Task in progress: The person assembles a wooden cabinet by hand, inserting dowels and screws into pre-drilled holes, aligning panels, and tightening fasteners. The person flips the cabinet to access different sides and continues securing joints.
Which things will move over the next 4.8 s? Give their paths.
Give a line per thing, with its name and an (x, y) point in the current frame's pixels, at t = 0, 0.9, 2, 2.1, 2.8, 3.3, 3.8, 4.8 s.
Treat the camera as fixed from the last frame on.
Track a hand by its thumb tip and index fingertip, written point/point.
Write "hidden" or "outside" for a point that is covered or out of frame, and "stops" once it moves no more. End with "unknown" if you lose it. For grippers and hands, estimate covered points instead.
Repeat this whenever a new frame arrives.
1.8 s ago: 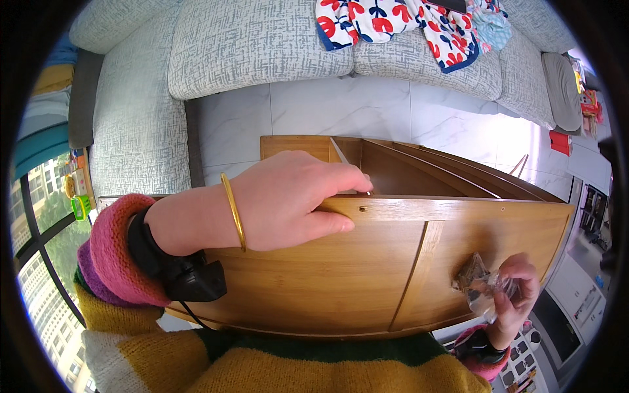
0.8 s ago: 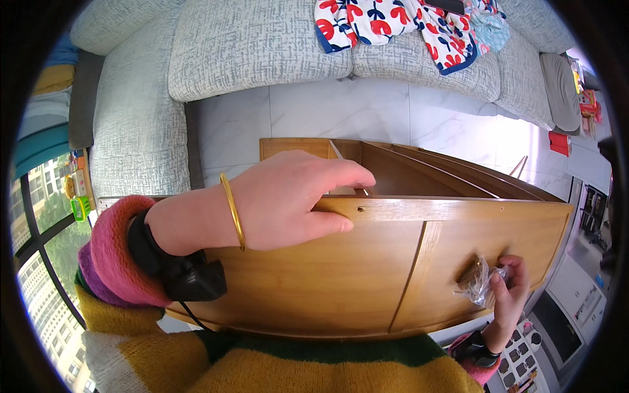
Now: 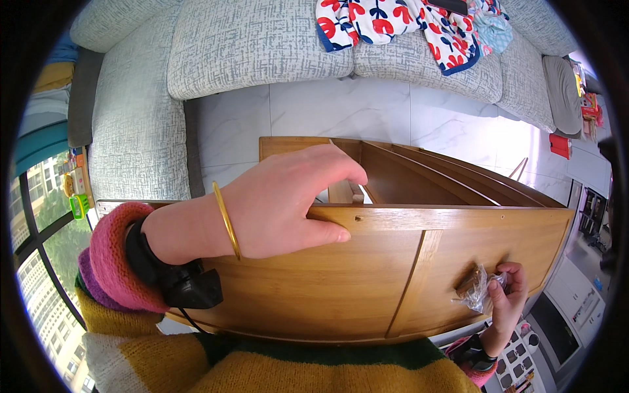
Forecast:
clear plastic bag of hardware: (478, 289) (474, 272) (475, 268) (474, 267) (477, 265) (476, 264) (475, 261) (478, 286)
left hand: (336, 233)/(361, 181) (335, 218)/(344, 172) (331, 205)/(340, 174) (331, 204)/(340, 173) (328, 191)/(337, 169) (328, 196)/(338, 173) (326, 195)/(336, 169) (300, 165)/(317, 146)
right hand: (491, 282)/(500, 270) (488, 269)/(498, 258) (491, 264)/(500, 251) (492, 264)/(502, 250) (493, 266)/(506, 257) (497, 263)/(501, 266) (499, 260)/(498, 266) (497, 265)/(487, 266)

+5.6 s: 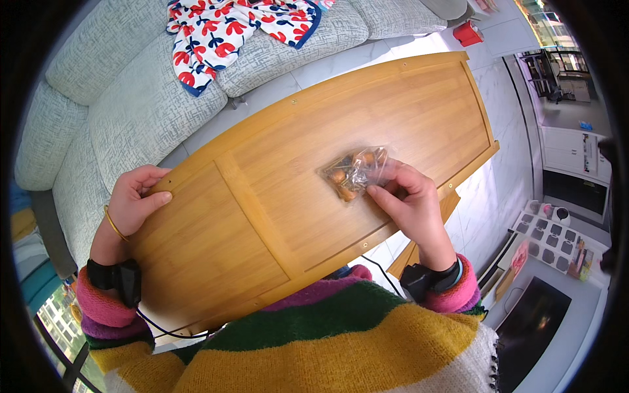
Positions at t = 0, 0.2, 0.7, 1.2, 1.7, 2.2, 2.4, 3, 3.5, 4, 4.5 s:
clear plastic bag of hardware: (356, 172) (357, 170) (361, 169) (384, 175) (363, 170) (362, 163) stops
brass screw: hidden hidden hidden hidden hidden hidden hidden (175, 121) (177, 160) (165, 179) (165, 178)
left hand: (165, 197)/(171, 175) (164, 199)/(170, 176) (164, 199)/(169, 175) (163, 199)/(167, 177) (172, 195)/(178, 174) (186, 189)/(188, 171) (189, 191)/(191, 173) (188, 197)/(192, 178) (188, 201)/(190, 179) (189, 197)/(191, 177) (188, 193)/(190, 179)
right hand: (373, 186)/(374, 174) (370, 187)/(375, 177) (370, 175)/(380, 175) (396, 172)/(390, 164) (381, 178)/(384, 171) (455, 152)/(458, 139) (445, 143)/(449, 128) (209, 102)/(211, 95) (207, 163)/(206, 151) (195, 182)/(192, 171) (199, 181)/(189, 172)

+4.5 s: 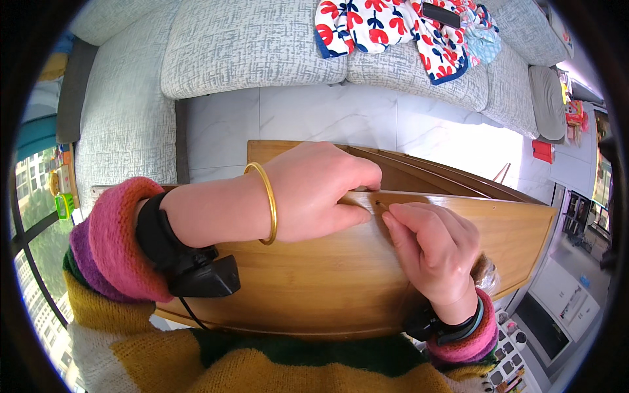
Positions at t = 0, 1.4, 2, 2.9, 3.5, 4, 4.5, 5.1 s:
brass screw: (382, 205) (382, 198) (382, 198) (382, 198) (382, 198) (382, 198) (382, 198) (384, 190)
silver Allen key: hidden (440, 202) hidden hidden (291, 362) (339, 305) (408, 194) (402, 168)
left hand: (360, 215)/(362, 195) (366, 203)/(368, 174) (366, 198)/(368, 174) (371, 197)/(375, 167) stops
right hand: (388, 217)/(399, 210) (439, 209)/(428, 185) (418, 233)/(412, 215) (350, 333)/(358, 331) (299, 368)/(293, 362) (403, 248)/(403, 241) (410, 191)/(413, 190) (400, 192)/(396, 181)

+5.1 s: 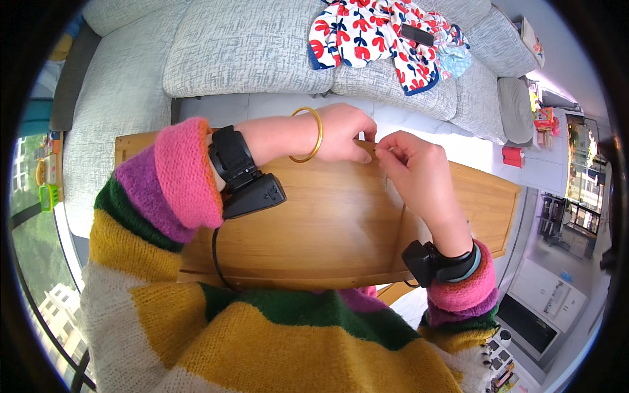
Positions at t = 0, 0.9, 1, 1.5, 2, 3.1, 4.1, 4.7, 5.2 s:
silver Allen key: (389, 138) (380, 118) (378, 119) (397, 145) hidden (394, 136) (390, 158) (390, 133) hidden
left hand: (367, 160)/(366, 143) (367, 160)/(368, 140) (364, 161)/(366, 141) (362, 162)/(363, 145) (346, 163)/(362, 143) (343, 156)/(368, 138) (336, 163)/(372, 137) stops
right hand: (388, 156)/(384, 149) (384, 139)/(389, 134) (382, 132)/(381, 112) (410, 153)/(412, 143) (362, 146)/(366, 146) (401, 125)/(407, 127) (396, 180)/(407, 180) (390, 115)/(400, 118) (364, 155)/(378, 158)

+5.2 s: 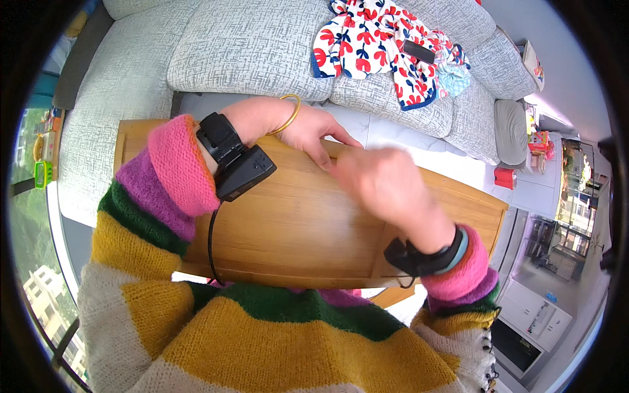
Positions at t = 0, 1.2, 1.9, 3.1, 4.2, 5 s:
brass screw: hidden (366, 154) hidden hidden (362, 129) (364, 128)
silver Allen key: hidden (365, 137) hidden hidden (375, 129) (377, 128)
left hand: (323, 172)/(357, 150) (327, 169)/(358, 151) (324, 167)/(357, 145) (315, 137)/(309, 122) (346, 136)/(311, 121) (344, 157)/(317, 117)
right hand: (353, 163)/(367, 167) (372, 162)/(358, 123) (357, 156)/(367, 174) (327, 152)/(327, 132) (391, 136)/(390, 131) (343, 150)/(356, 131)

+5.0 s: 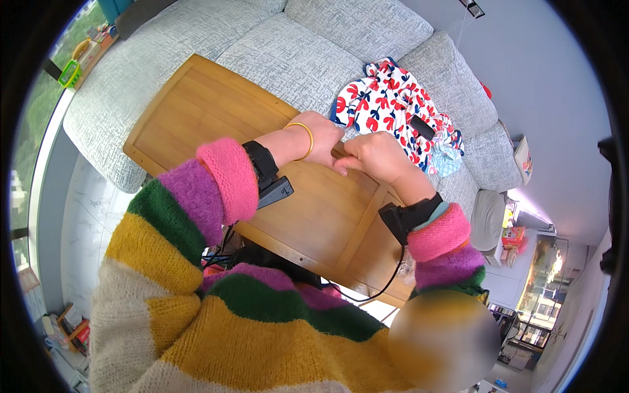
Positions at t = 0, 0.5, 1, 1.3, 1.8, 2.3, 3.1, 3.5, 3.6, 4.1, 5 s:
silver Allen key: (369, 162) (370, 163) (370, 150) (366, 161) (360, 179) (367, 180) hidden hidden hidden hidden (370, 177)
left hand: (339, 173)/(327, 140) (341, 148)/(310, 137) (340, 146)/(309, 137) (340, 145)/(309, 136) (345, 144)/(313, 135) (346, 147)/(316, 141) (341, 134)/(316, 138) (340, 129)/(319, 136) stops
right hand: (341, 166)/(354, 156) (369, 136)/(366, 141) (372, 154)/(376, 144) (367, 161)/(382, 161) (360, 155)/(349, 180) (366, 171)/(366, 161) (352, 157)/(371, 159) (363, 141)/(377, 142) (361, 145)/(372, 134) (368, 165)/(377, 151) (374, 179)/(373, 165)

